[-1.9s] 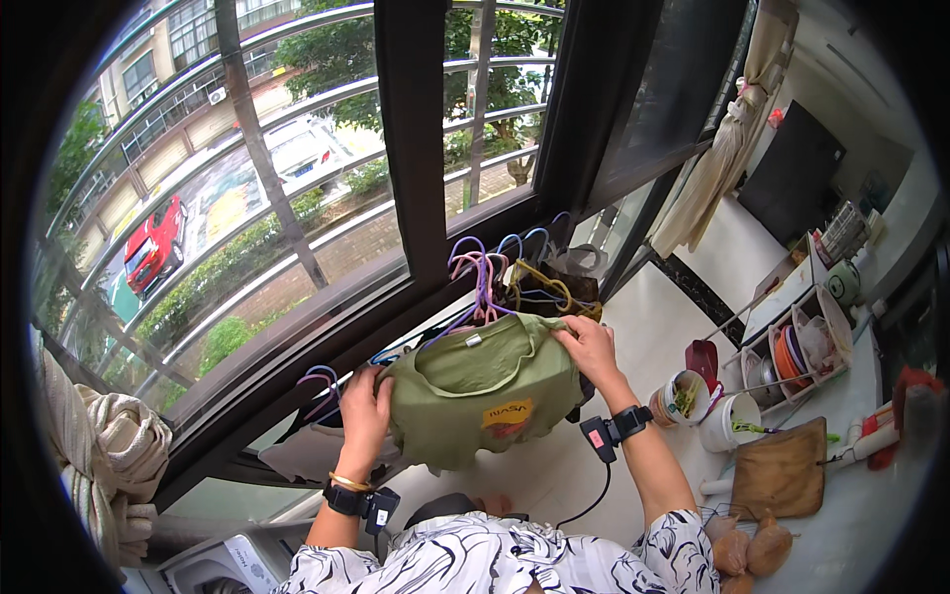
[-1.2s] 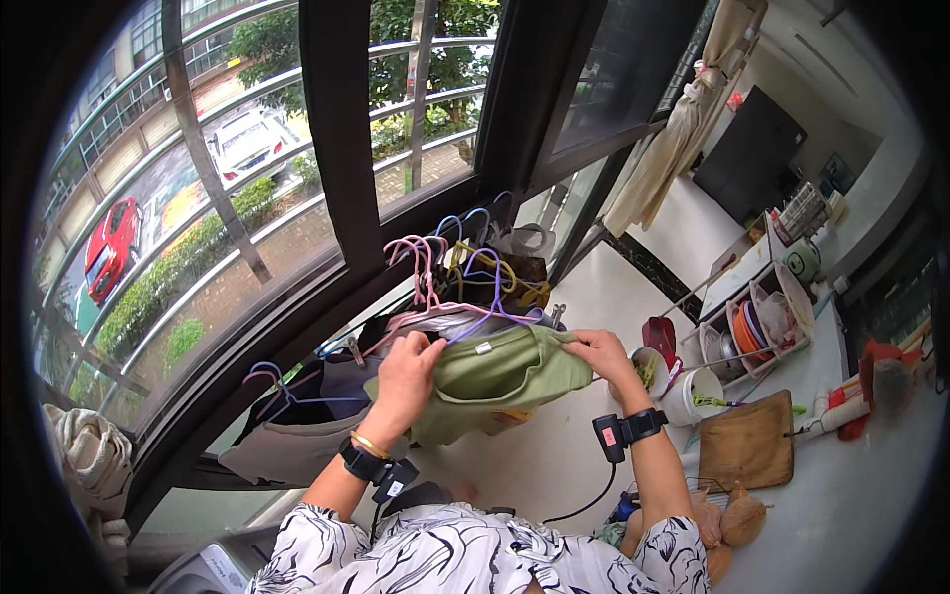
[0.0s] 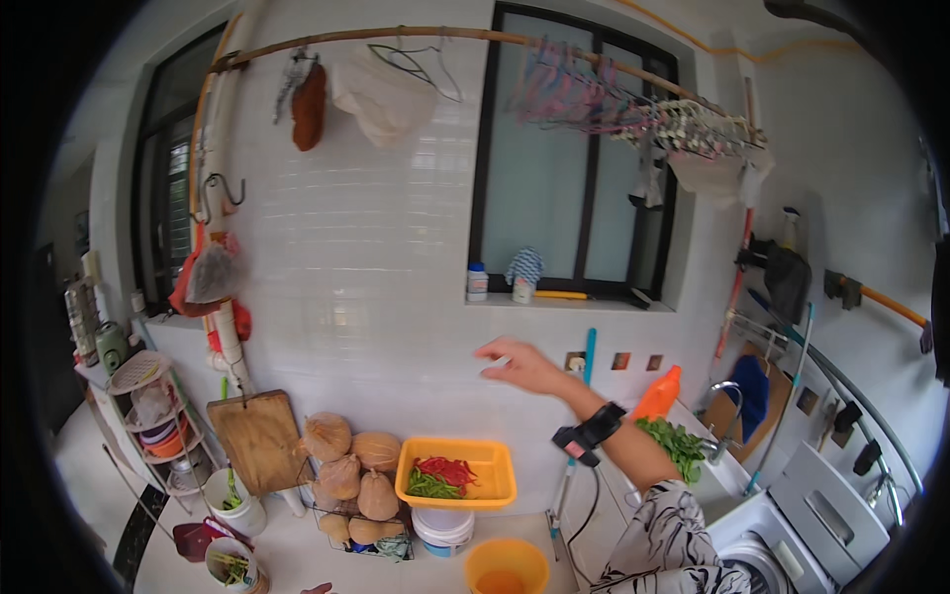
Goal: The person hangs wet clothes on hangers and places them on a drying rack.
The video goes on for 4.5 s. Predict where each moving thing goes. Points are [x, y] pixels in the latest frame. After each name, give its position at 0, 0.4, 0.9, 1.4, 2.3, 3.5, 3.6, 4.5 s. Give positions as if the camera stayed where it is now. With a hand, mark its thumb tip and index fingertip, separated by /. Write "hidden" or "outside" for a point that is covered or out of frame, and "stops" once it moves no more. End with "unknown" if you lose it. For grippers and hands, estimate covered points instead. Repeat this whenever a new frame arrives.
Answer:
pink underwear: hidden hidden hidden hidden outside outside outside [770, 503]
lilac lace bra and underwear: hidden hidden hidden hidden [733, 547] outside [726, 582] [787, 493]
light blue garment: hidden hidden hidden hidden outside outside outside [782, 480]
left hand: outside/[329, 588] [418, 517]/[417, 510] outside [730, 527]/[717, 539] [730, 532]/[720, 549] [729, 531]/[716, 559] [729, 528]/[717, 557] [738, 513]/[738, 512]
right hand: [484, 373]/[479, 354] [757, 372]/[751, 362] unknown

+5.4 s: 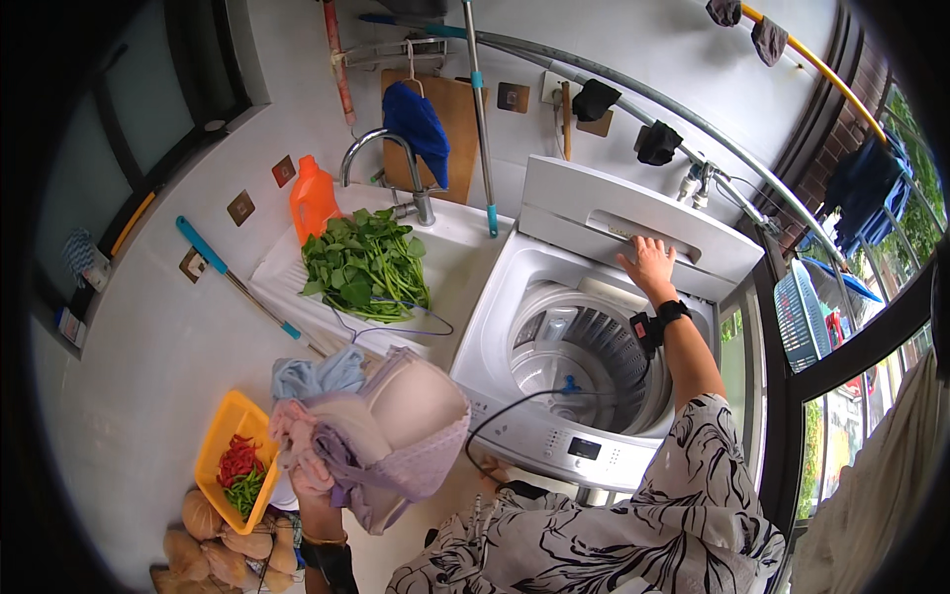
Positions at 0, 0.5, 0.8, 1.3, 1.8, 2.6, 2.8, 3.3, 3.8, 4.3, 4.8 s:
washing machine lid: [635, 226] [586, 356] [562, 405] stops
pink underwear: [301, 443] [247, 460] [305, 421] [561, 335] [543, 331] [255, 524] [327, 573] [253, 579] [145, 483] hidden hidden
lilac lace bra and underwear: [393, 438] [332, 457] [389, 459] [583, 379] [560, 362] stops
light blue garment: [316, 374] [265, 392] [325, 351] [547, 272] stops
left hand: [314, 441]/[317, 417] [258, 453]/[259, 434] [304, 422]/[309, 401] [542, 327]/[532, 291] [538, 347]/[536, 330] [224, 509]/[231, 509] outside/[289, 582] outside outside outside outside
right hand: [616, 253]/[634, 234] [593, 344]/[603, 361] [578, 363]/[592, 359] [589, 351]/[592, 303] [549, 324]/[546, 304] [303, 524]/[294, 514] [405, 523]/[395, 519] [270, 510]/[258, 498] [139, 344]/[119, 338] unknown

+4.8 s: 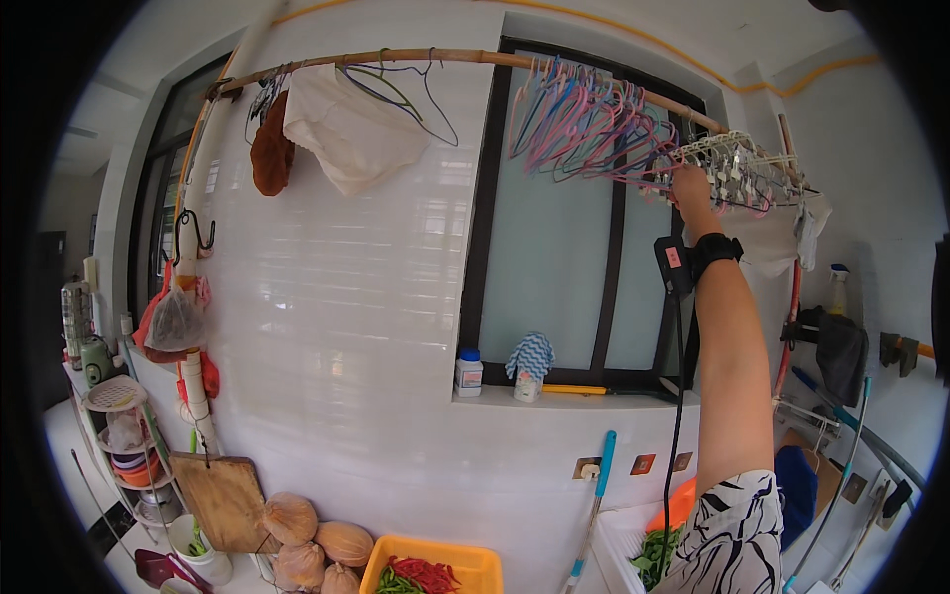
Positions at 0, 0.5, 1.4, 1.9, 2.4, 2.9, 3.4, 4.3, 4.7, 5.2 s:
pink hanger: [638, 156] [677, 149] [739, 241] [686, 375] [510, 540] [376, 581] outside hidden hidden hidden
right hand: [674, 157]/[669, 173] [698, 157]/[697, 164] [782, 309]/[774, 299] [693, 499]/[696, 482] [568, 530]/[548, 532] outside outside unknown

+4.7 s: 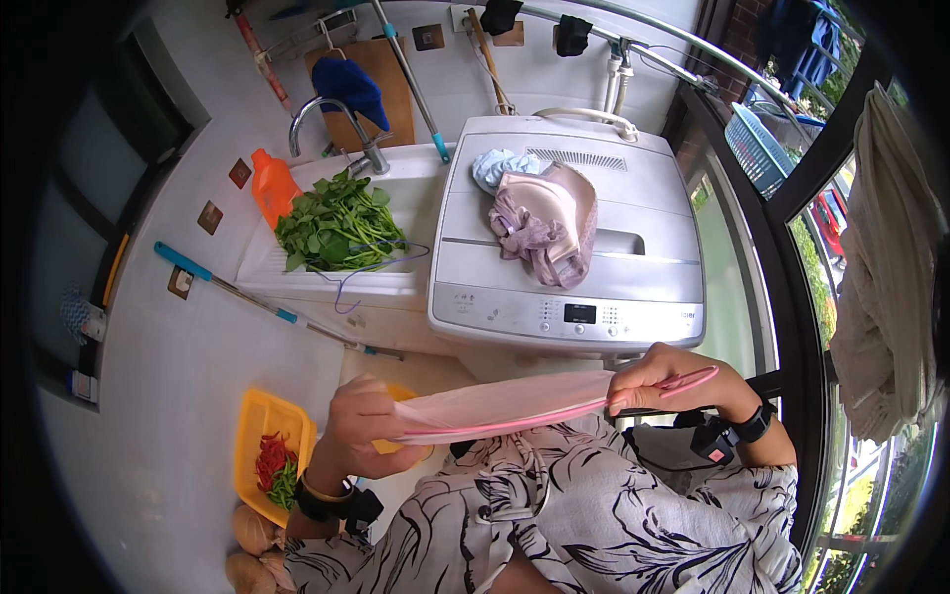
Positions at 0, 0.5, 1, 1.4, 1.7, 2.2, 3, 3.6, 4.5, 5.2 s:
pink underwear: [502, 404] [542, 353] [577, 348] [654, 304] [644, 253] [640, 261] [515, 142] [571, 115] [463, 247] [317, 456]
lilac lace bra and underwear: [545, 223] [545, 223] [545, 223] [543, 223] [530, 213] [532, 226] [632, 262] [654, 280] [469, 397] [347, 521]
pink hanger: [542, 416] [583, 366] [619, 344] [698, 282] [668, 230] [615, 148] [598, 48] [644, 59] [516, 249] [346, 424]
left hand: [415, 436]/[403, 428] [440, 369]/[419, 356] [511, 341]/[521, 315] [520, 247]/[523, 223] [473, 187]/[486, 177] [464, 145]/[472, 128] [564, 326]/[577, 288] [569, 345]/[570, 337] [457, 406]/[484, 377] [309, 540]/[323, 540]
right hand: [618, 406]/[616, 405] [692, 363]/[685, 377] [680, 363]/[676, 371] [728, 323]/[723, 321] [657, 271]/[663, 236] [662, 175]/[655, 170] [671, 72]/[652, 59] [707, 113]/[695, 67] [547, 239]/[513, 224] [394, 419]/[357, 424]

